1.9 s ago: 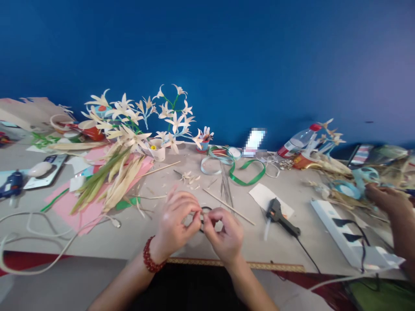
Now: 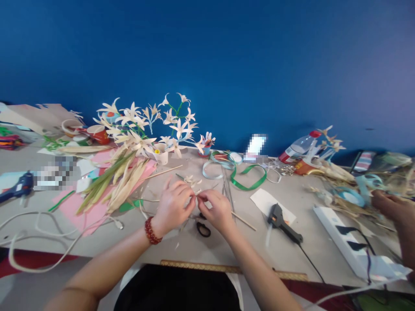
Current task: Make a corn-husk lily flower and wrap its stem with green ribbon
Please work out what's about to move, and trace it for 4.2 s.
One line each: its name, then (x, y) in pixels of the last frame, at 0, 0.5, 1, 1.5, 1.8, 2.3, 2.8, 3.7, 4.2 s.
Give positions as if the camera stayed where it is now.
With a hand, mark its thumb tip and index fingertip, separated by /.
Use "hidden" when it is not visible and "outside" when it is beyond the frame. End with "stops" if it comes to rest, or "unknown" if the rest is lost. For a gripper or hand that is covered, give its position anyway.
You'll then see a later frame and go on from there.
left hand: (193, 197)/(195, 200) (193, 196)/(195, 200) (193, 197)/(196, 200) (192, 198)/(193, 202) (191, 197)/(192, 200) (190, 196)/(190, 200) (192, 197)/(192, 201) (191, 195)/(194, 197) (188, 188)/(195, 190)
right hand: (200, 199)/(198, 200) (210, 192)/(208, 194) (201, 196)/(199, 197) (198, 198)/(197, 199) (207, 194)/(205, 192) (209, 193)/(207, 193) (200, 197)/(200, 200) (209, 190)/(204, 197) (203, 198)/(204, 201)

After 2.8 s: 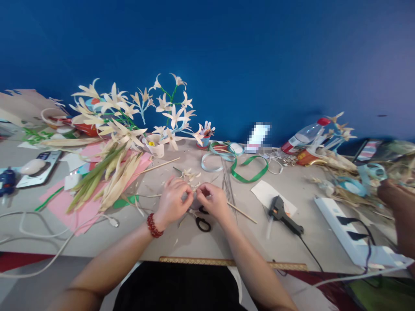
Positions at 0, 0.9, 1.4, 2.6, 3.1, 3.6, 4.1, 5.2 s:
black-handled scissors: (197, 215) (197, 215) (197, 215) (197, 215) (197, 215) (197, 215) (198, 214) (203, 192)
small corn-husk petal: (195, 190) (198, 191) (199, 189) (199, 196) (197, 193) (195, 190) (186, 177) (175, 171)
left hand: (191, 193)/(191, 197) (189, 191)/(193, 193) (186, 183)/(194, 185) (199, 196)/(196, 200) (195, 197)/(197, 195) (190, 186)/(192, 194) (186, 180)/(184, 181) (176, 175)/(174, 175)
right hand: (199, 192)/(199, 195) (209, 185)/(203, 192) (202, 194)/(204, 196) (204, 195)/(202, 188) (200, 195)/(198, 196) (203, 194)/(200, 194) (202, 214)/(207, 209) (201, 199)/(208, 196)

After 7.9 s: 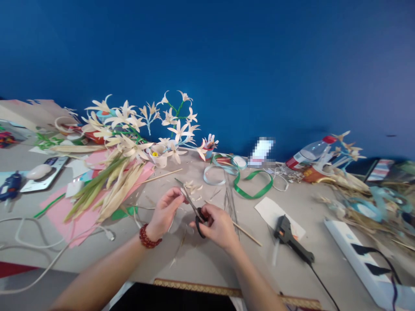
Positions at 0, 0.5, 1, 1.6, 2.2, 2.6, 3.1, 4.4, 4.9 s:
black-handled scissors: (195, 211) (195, 211) (196, 211) (196, 212) (197, 212) (198, 212) (193, 219) (187, 228) (185, 229)
small corn-husk petal: (184, 193) (184, 194) (186, 196) (187, 198) (186, 198) (185, 199) (180, 193) (185, 197) (195, 205)
left hand: (184, 196)/(183, 197) (185, 197)/(184, 198) (185, 198)/(185, 198) (186, 200)/(185, 200) (186, 200)/(185, 202) (186, 201)/(184, 203) (179, 191)/(180, 197) (183, 195)/(181, 201) (196, 205)/(191, 212)
right hand: (192, 223)/(205, 221) (194, 222)/(206, 222) (195, 222)/(207, 222) (195, 223)/(207, 223) (195, 223)/(208, 223) (196, 221)/(209, 223) (193, 227)/(201, 222) (192, 239)/(193, 228) (196, 212)/(199, 216)

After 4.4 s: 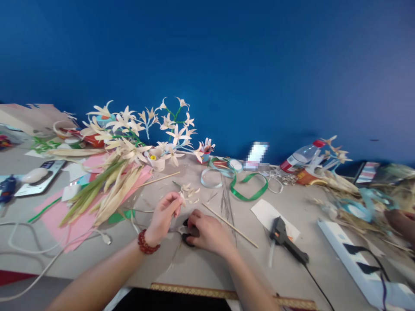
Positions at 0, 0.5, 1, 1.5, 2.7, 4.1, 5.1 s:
black-handled scissors: (184, 231) (183, 230) (183, 230) (183, 230) (181, 234) (195, 219) (198, 228)
small corn-husk petal: (182, 199) (192, 207) (195, 204) (196, 202) hidden hidden hidden
narrow corn-husk strip: (147, 212) (147, 212) (147, 212) (147, 212) (163, 213) (170, 219) (178, 192)
left hand: (181, 197)/(179, 203) (193, 207)/(189, 213) (186, 199)/(185, 206) (189, 203)/(188, 207) (164, 209)/(163, 211) (172, 208)/(173, 202) (177, 191)/(174, 192)
right hand: (189, 241)/(190, 230) (193, 214)/(196, 218) (197, 208)/(198, 212) (199, 205)/(198, 209) (187, 233)/(185, 226) (202, 224)/(203, 221) (195, 242)/(205, 236)

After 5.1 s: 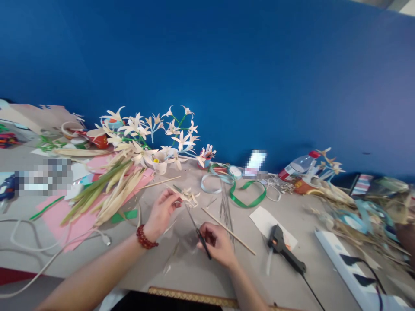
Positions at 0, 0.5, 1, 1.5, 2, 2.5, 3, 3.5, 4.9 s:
black-handled scissors: (198, 232) (198, 226) (198, 225) (198, 227) (198, 228) (197, 229) (196, 228) (197, 229) (186, 246)
narrow corn-husk strip: (180, 194) (183, 200) (184, 201) (185, 202) (185, 202) (186, 205) (186, 209) (186, 213) (171, 242)
left hand: (179, 194)/(175, 196) (187, 203)/(186, 205) (187, 204)/(185, 205) (188, 203)/(184, 205) (187, 203)/(184, 206) (188, 211)/(186, 214) (188, 211)/(185, 215) (186, 212)/(184, 216) (175, 238)/(171, 248)
right hand: (195, 245)/(204, 240) (198, 233)/(200, 236) (199, 233)/(201, 237) (197, 235)/(203, 239) (194, 237)/(204, 239) (194, 239)/(201, 240) (195, 237)/(201, 240) (196, 236)/(203, 240) (184, 259)/(195, 254)

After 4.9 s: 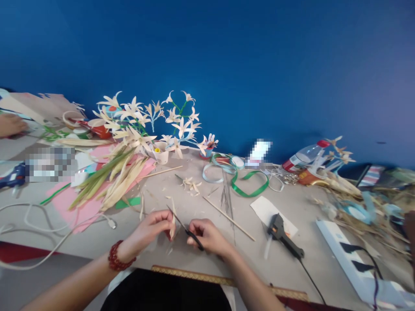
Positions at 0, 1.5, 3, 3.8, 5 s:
black-handled scissors: (187, 231) (211, 204) (194, 209) (189, 222) (189, 222)
narrow corn-husk strip: (172, 226) (191, 206) (181, 197) (187, 200) (191, 200)
long wooden stick: (229, 219) (229, 219) (229, 219) (229, 219) (193, 203)
left hand: (176, 223)/(172, 232) (196, 210)/(193, 214) (186, 198)/(186, 201) (186, 197)/(187, 198) (189, 201)/(189, 207)
right hand: (185, 242)/(196, 238) (199, 216)/(207, 212) (193, 223)/(200, 219) (211, 217)/(212, 214) (191, 203)/(192, 213)

